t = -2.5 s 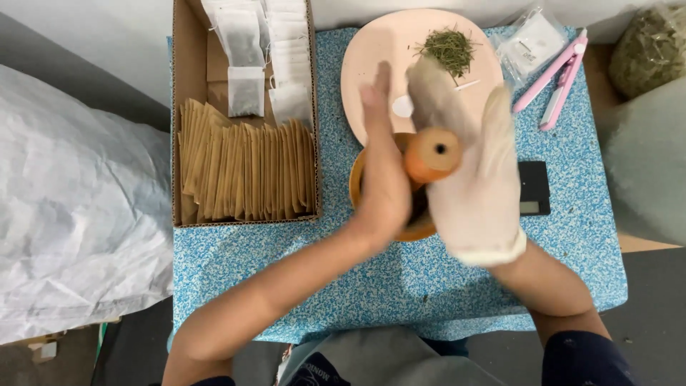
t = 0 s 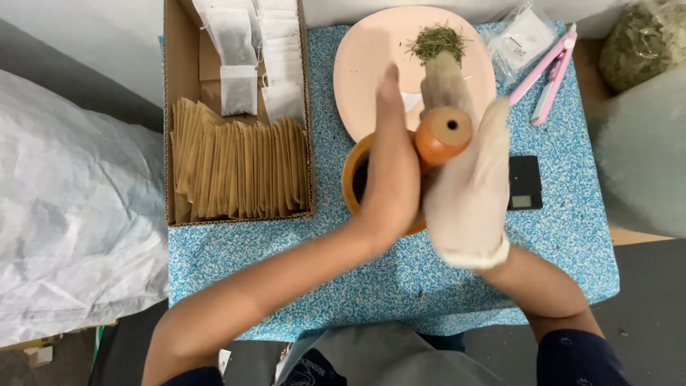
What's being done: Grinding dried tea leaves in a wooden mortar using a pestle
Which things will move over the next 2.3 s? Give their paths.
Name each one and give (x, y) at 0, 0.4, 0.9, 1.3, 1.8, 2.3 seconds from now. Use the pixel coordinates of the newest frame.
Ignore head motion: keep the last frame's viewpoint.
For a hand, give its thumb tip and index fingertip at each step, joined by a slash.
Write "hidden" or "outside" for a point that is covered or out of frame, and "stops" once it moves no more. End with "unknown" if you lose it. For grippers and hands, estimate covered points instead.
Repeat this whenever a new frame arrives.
orange wooden pestle: (435, 143) (419, 176) (434, 145) (448, 153) (428, 131) (439, 164)
left hand: (386, 95)/(381, 66) (397, 189)/(383, 141) (389, 105)/(400, 74) (405, 137)/(395, 93) (364, 86)/(365, 49) (373, 112)/(397, 62)
right hand: (501, 105)/(440, 61) (498, 83)/(443, 41) (480, 123)/(460, 105) (482, 112)/(446, 73) (468, 128)/(416, 77) (445, 138)/(457, 167)

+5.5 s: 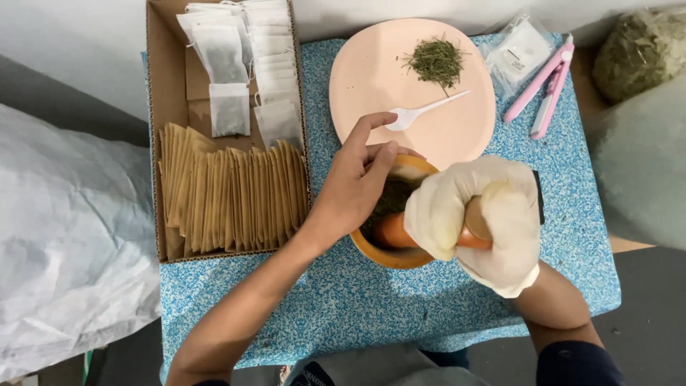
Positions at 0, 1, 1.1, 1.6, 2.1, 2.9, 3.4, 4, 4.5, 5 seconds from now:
orange wooden pestle: (434, 226) (453, 217) (457, 214) (451, 215) (465, 230) (473, 230) (459, 222) (429, 236) (423, 228) (429, 225)
left hand: (396, 145)/(403, 120) (397, 143)/(404, 121) (397, 141)/(404, 120) (396, 143)/(403, 121) (395, 144)/(400, 121) (394, 144)/(400, 121) (393, 144)/(399, 121) (395, 143)/(400, 120) (391, 143)/(400, 122) (371, 126)/(398, 121)
right hand: (483, 191)/(448, 245) (484, 207)/(472, 244) (468, 233)/(475, 250) (493, 237)/(452, 250) (467, 259)/(474, 239) (435, 155)/(448, 159) (475, 203)/(470, 232) (468, 267)/(464, 238) (430, 262)/(440, 249) (432, 250)/(439, 259)

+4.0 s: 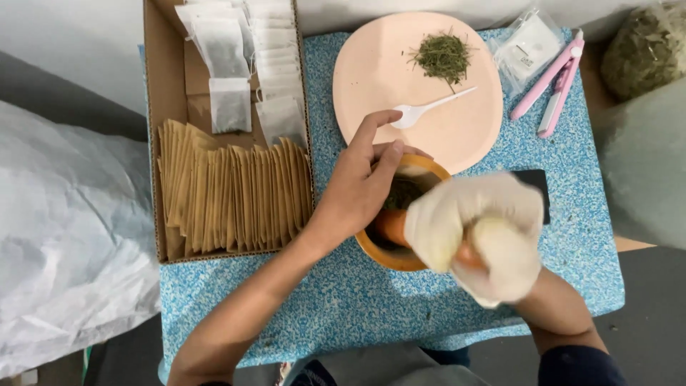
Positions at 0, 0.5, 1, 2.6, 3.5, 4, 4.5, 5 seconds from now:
orange wooden pestle: (434, 236) (430, 230) (441, 232) (453, 237) (446, 216) (466, 227) (453, 222) (437, 230)
left hand: (401, 141)/(406, 117) (397, 141)/(406, 118) (376, 124)/(403, 117) (390, 133)/(404, 125) (395, 134)/(408, 124) (399, 136)/(409, 125) (398, 133)/(408, 123) (372, 128)/(399, 119)
right hand: (474, 268)/(470, 238) (437, 265)/(448, 252) (445, 259)/(451, 267) (459, 250)/(474, 260) (464, 207)/(420, 205) (501, 197)/(486, 246) (491, 219)/(458, 237) (498, 248)/(458, 252)

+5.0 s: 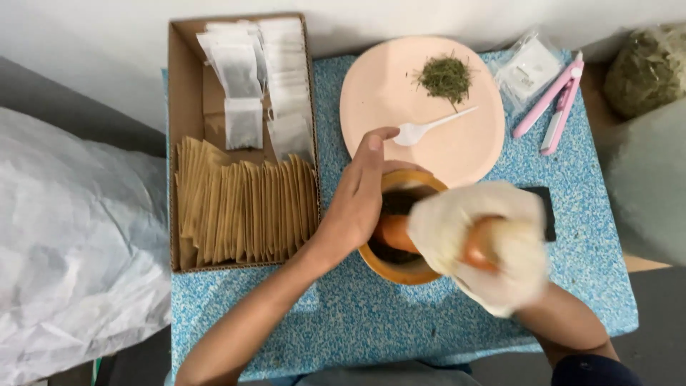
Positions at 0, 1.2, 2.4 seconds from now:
right hand: (495, 255)/(459, 261) (469, 207)/(452, 220) (524, 206)/(437, 236)

